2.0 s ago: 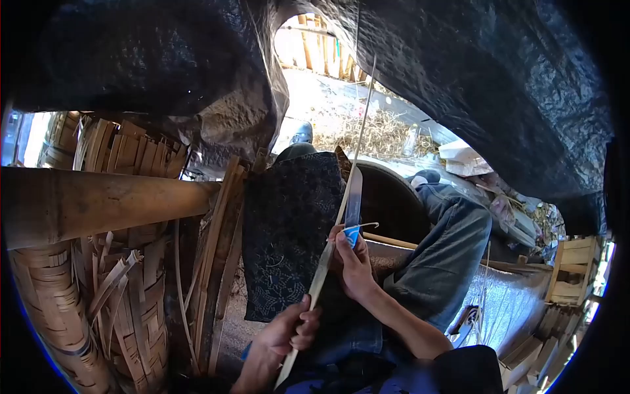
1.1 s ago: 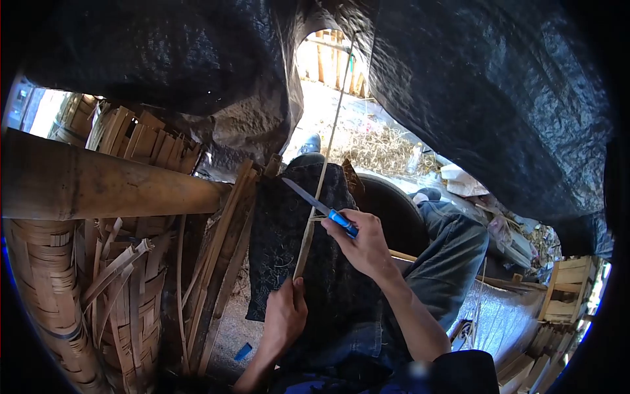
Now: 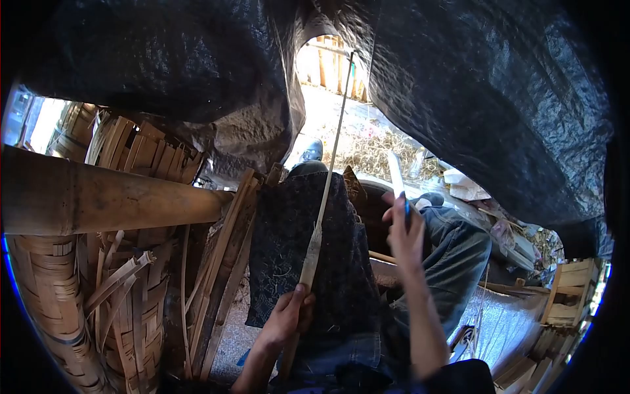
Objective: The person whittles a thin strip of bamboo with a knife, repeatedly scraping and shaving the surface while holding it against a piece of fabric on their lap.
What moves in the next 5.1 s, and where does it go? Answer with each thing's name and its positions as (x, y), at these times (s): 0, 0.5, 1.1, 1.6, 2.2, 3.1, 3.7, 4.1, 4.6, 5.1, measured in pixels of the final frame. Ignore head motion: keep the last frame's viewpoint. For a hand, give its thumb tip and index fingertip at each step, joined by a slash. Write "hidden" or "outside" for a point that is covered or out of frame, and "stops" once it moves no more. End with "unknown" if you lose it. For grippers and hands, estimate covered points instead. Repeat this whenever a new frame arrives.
thin bamboo strip: (319, 225) (327, 225) (335, 228) (336, 227) (349, 228) (346, 226) (345, 225) (345, 224) (343, 226) (324, 233)
knife with blue handle: (401, 193) (395, 216) (359, 232) (363, 243) (378, 179) (365, 227) (366, 233) (363, 218) (375, 188) (341, 247)
left hand: (301, 283)/(307, 305) (311, 286)/(319, 306) (320, 288)/(322, 302) (319, 285)/(323, 301) (328, 291)/(325, 302) (329, 287)/(326, 301) (327, 287)/(325, 301) (326, 288)/(325, 301) (322, 288)/(322, 303) (306, 292)/(312, 310)
right hand: (398, 202)/(392, 207) (401, 221)/(398, 226) (363, 226)/(371, 250) (367, 247)/(380, 240) (378, 193)/(396, 193) (366, 232)/(393, 236) (368, 245)/(393, 239) (366, 227)/(388, 226) (377, 196)/(396, 198) (341, 255)/(361, 253)

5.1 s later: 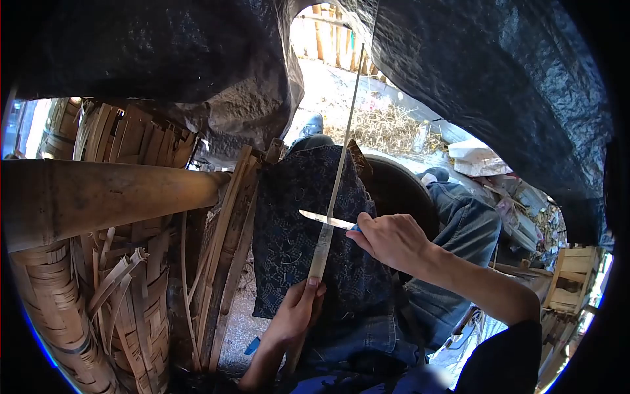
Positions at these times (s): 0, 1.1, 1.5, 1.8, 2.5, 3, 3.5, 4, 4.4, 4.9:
thin bamboo strip: (331, 211) (332, 212) (335, 209) (337, 208) (344, 213) (344, 212) (354, 215) (351, 214) (331, 215) (320, 213)
knife with blue handle: (350, 227) (351, 231) (360, 201) (362, 216) (350, 240) (364, 233) (380, 183) (362, 227) (351, 230) (346, 226)
left hand: (315, 277)/(321, 297) (317, 276)/(325, 293) (318, 278)/(327, 297) (320, 278)/(328, 296) (328, 282)/(329, 294) (328, 281)/(329, 294) (334, 285)/(332, 298) (331, 282)/(330, 295) (308, 286)/(311, 304) (294, 289)/(290, 304)
right hand: (351, 235)/(372, 232) (349, 240)/(372, 238) (360, 211)/(382, 215) (363, 223)/(386, 225) (352, 253)/(379, 252) (364, 242)/(390, 242) (374, 201)/(398, 197) (363, 238)/(388, 234) (351, 232)/(375, 233) (347, 233)/(370, 228)

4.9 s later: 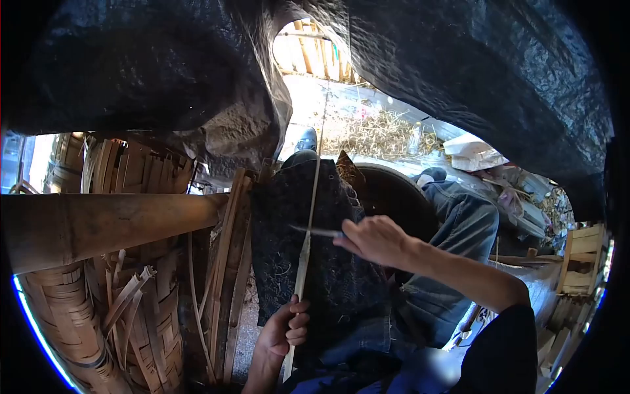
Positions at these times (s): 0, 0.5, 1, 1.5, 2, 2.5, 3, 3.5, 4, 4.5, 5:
thin bamboo strip: (310, 225) (314, 229) (309, 226) (311, 228) (311, 227) (312, 222) (314, 225) (312, 221) (313, 221) (264, 219) (269, 223)
knife with blue handle: (335, 234) (344, 204) (339, 244) (331, 245) (333, 208) (341, 234) (337, 194) (334, 202) (348, 155) (359, 275) (336, 215)
left hand: (291, 297)/(288, 311) (296, 299)/(294, 312) (293, 297)/(290, 311) (293, 299)/(292, 313) (293, 298)/(291, 312) (294, 297)/(292, 311) (296, 298)/(295, 313) (294, 298)/(293, 313) (293, 297)/(292, 311) (256, 298)/(264, 314) (264, 301)/(270, 318)
right hand: (336, 241)/(358, 234) (342, 211)/(363, 213) (342, 253)/(361, 246) (335, 252)/(357, 249) (337, 215)/(357, 217) (341, 243)/(360, 235) (335, 207)/(354, 208) (340, 207)/(358, 209) (353, 159)/(362, 165) (362, 267)/(370, 266) (344, 217)/(350, 214)

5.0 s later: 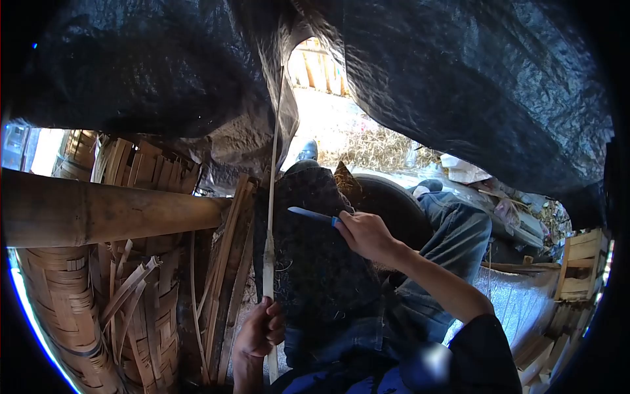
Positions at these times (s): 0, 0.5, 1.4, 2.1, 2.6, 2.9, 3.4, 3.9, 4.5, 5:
thin bamboo strip: (270, 225) (309, 228) (313, 233) (311, 226) (313, 237) (310, 243) (307, 243) (305, 243) (309, 236) (312, 239)
knife with blue handle: (332, 220) (356, 220) (332, 244) (332, 233) (329, 226) (335, 205) (336, 216) (334, 192) (338, 198) (341, 196)
left hand: (262, 297)/(267, 313) (297, 291)/(303, 305) (304, 293)/(310, 312) (299, 300)/(306, 316) (305, 315)/(304, 324) (301, 326)/(302, 335) (298, 332)/(296, 337) (300, 336)/(302, 341) (303, 297)/(297, 309) (312, 303)/(306, 313)
right hand: (339, 222)/(344, 219) (356, 227)/(364, 225) (333, 252)/(353, 250) (333, 237)/(353, 239) (327, 233)/(349, 235) (335, 212)/(354, 218) (336, 222)/(356, 227) (338, 194)/(360, 204) (340, 203)/(357, 211) (341, 200)/(361, 208)

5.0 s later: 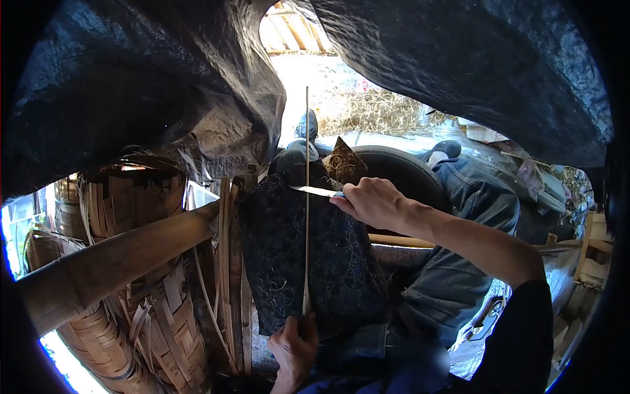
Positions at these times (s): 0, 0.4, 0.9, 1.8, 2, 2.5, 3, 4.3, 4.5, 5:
thin bamboo strip: (307, 246) (307, 241) (316, 234) (303, 247) (301, 245) (308, 241) (320, 244) (320, 269) (321, 266) (300, 263)
knife with blue handle: (335, 194) (333, 197) (338, 102) (324, 160) (314, 179) (319, 154) (357, 195) (340, 293) (338, 289) (322, 275)
left hand: (311, 317)/(304, 329) (310, 318)/(302, 332) (317, 327)/(307, 341) (287, 320)/(297, 340) (283, 319)/(295, 341) (294, 326)/(300, 335) (311, 317)/(311, 336) (317, 317)/(309, 330) (317, 317)/(309, 330) (301, 312)/(299, 327)
right hand: (335, 199)/(362, 205) (332, 204)/(353, 202) (334, 102)/(347, 113) (323, 161)/(335, 164) (317, 184)/(333, 189) (321, 158)/(332, 157) (352, 201)/(367, 205) (342, 301)/(362, 294) (341, 298)/(361, 293) (322, 285)/(347, 276)

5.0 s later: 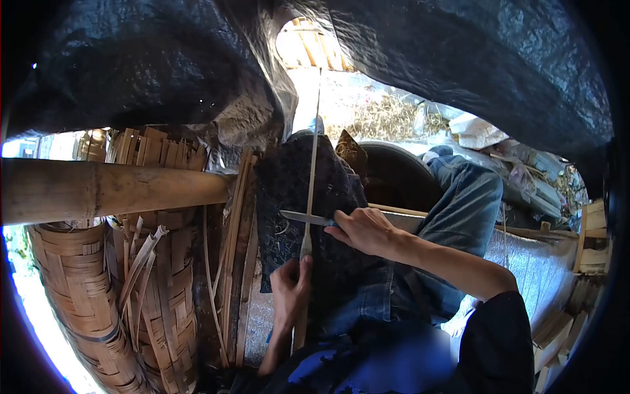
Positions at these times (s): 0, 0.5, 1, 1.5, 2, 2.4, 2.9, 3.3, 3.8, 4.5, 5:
knife with blue handle: (328, 222) (325, 203) (334, 213) (324, 172) (326, 192) (327, 139) (321, 216) (325, 148) (332, 214) (334, 167) (327, 188)
left hand: (307, 257)/(303, 279) (307, 236)/(305, 258) (308, 235)/(307, 258) (308, 242)/(307, 265) (303, 236)/(305, 261) (301, 267)/(304, 290) (285, 259)/(294, 281) (285, 271)/(294, 293) (308, 258)/(299, 274) (310, 271)/(300, 290) (302, 273)/(293, 297)
right hand: (328, 229)/(350, 226) (325, 208)/(346, 209) (332, 218)/(354, 223) (323, 176)/(347, 188) (328, 196)/(350, 204) (328, 148)/(346, 158) (321, 220)/(345, 224) (327, 155)/(346, 162) (329, 218)/(354, 224) (330, 171)/(347, 182) (326, 189)/(350, 203)

